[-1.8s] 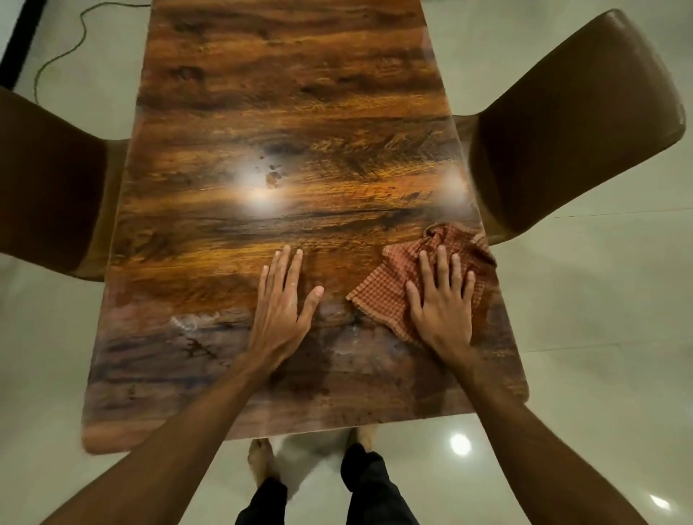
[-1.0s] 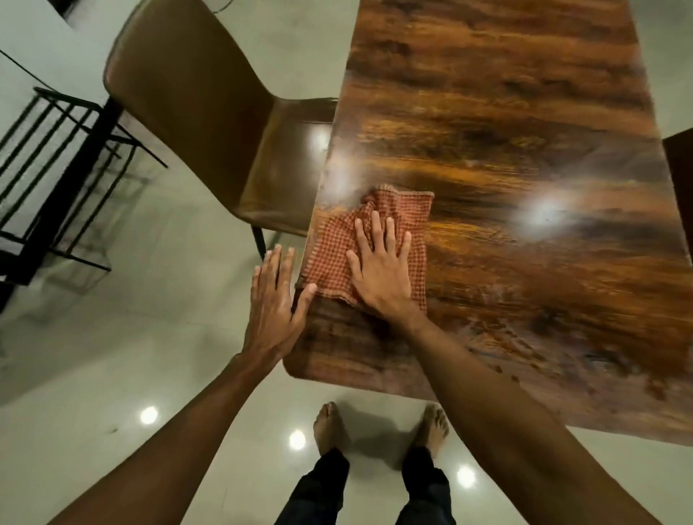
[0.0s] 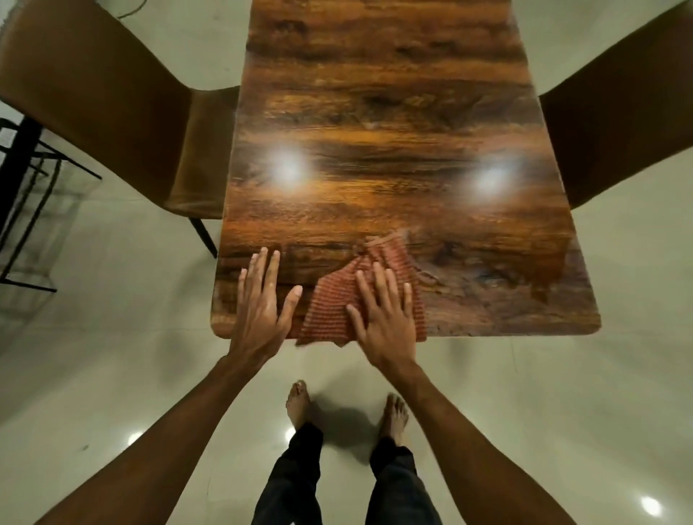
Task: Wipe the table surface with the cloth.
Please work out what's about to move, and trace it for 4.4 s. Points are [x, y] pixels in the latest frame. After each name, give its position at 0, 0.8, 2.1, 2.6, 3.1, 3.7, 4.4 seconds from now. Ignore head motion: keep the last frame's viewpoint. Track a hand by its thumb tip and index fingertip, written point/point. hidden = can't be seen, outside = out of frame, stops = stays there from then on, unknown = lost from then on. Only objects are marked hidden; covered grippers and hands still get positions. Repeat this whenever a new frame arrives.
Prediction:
red checkered cloth: [366, 294] [547, 291] [313, 232] [249, 263] [315, 295] [470, 296] [541, 234]
left hand: [295, 287]/[275, 253] [438, 289]/[416, 255] [232, 250]/[222, 233] [197, 280]/[190, 267] [247, 296]/[239, 279] [425, 307]/[414, 284] [524, 271]/[510, 248]
right hand: [355, 304]/[365, 272] [537, 291]/[554, 270] [296, 233]/[299, 205] [212, 282]/[217, 251] [303, 311]/[307, 277] [461, 308]/[466, 278] [535, 229]/[540, 205]

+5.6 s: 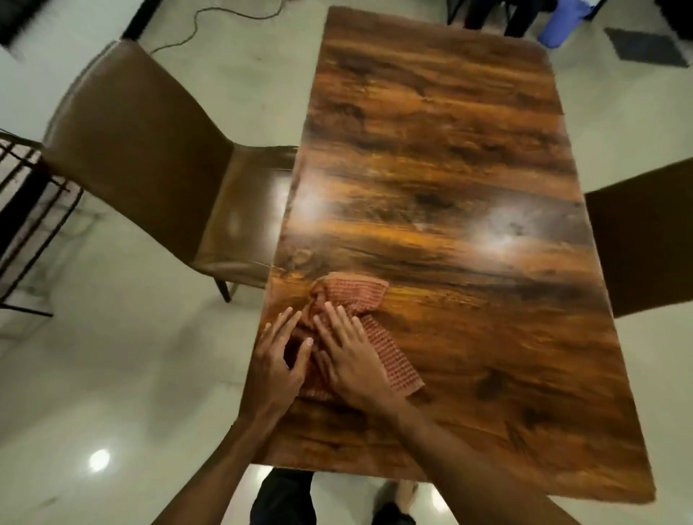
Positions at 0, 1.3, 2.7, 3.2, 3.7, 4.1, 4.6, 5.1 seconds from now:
red checkered cloth: [353, 336] [346, 206] [576, 277] [554, 347] [406, 345] [314, 398] [521, 439] [600, 453]
left hand: [309, 341]/[298, 313] [337, 240]/[318, 218] [551, 275]/[540, 248] [496, 321]/[481, 289] [344, 358]/[329, 325] [301, 394]/[283, 359] [462, 453]/[434, 412] [526, 467]/[498, 421]
right hand: [322, 348]/[321, 314] [331, 213]/[330, 190] [585, 279]/[592, 259] [545, 347]/[553, 321] [382, 340]/[398, 311] [268, 455]/[273, 401] [512, 459]/[512, 418] [603, 463]/[612, 430]

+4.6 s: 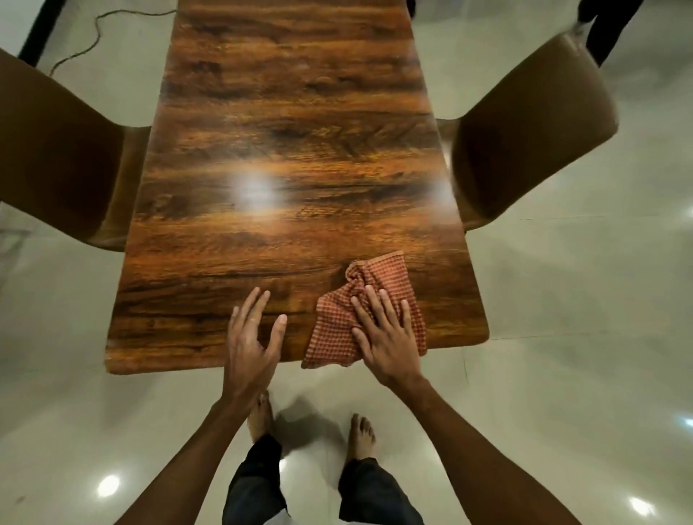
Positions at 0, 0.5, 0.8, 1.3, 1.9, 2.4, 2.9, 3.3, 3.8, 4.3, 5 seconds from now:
red checkered cloth: [366, 312] [437, 310] [384, 316] [166, 326] [250, 248] [364, 207] [249, 192] [183, 163] [261, 127] [402, 138] [342, 231]
left hand: [283, 317]/[265, 294] [337, 316]/[321, 289] [266, 334]/[251, 308] [94, 350]/[82, 329] [171, 264]/[158, 243] [273, 211]/[258, 192] [204, 191]/[189, 177] [154, 162]/[138, 153] [227, 137]/[214, 124] [343, 149]/[331, 133] [265, 218]/[252, 199]
right hand: [357, 328]/[360, 297] [435, 315]/[449, 291] [364, 322]/[381, 300] [118, 368]/[133, 325] [236, 258]/[238, 229] [348, 206]/[366, 186] [222, 207]/[225, 182] [168, 178]/[160, 159] [248, 133]/[249, 114] [393, 136]/[402, 120] [321, 236]/[333, 212]

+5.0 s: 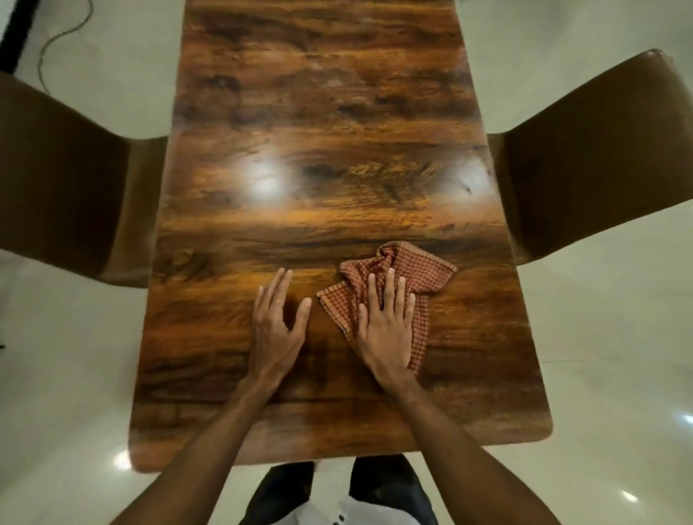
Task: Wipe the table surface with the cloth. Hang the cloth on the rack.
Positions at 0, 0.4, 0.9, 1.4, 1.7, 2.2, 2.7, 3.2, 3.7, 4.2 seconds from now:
red checkered cloth: [388, 301] [282, 354] [296, 363] [259, 401] [109, 454] outside outside outside outside outside
left hand: [305, 300]/[289, 272] [232, 370]/[214, 340] [266, 360]/[245, 347] [199, 409]/[166, 349] [74, 480]/[71, 419] outside outside outside outside outside
right hand: [364, 307]/[376, 276] [269, 386]/[257, 349] [312, 345]/[324, 325] [236, 368]/[226, 366] [45, 454]/[9, 454] outside outside outside outside outside

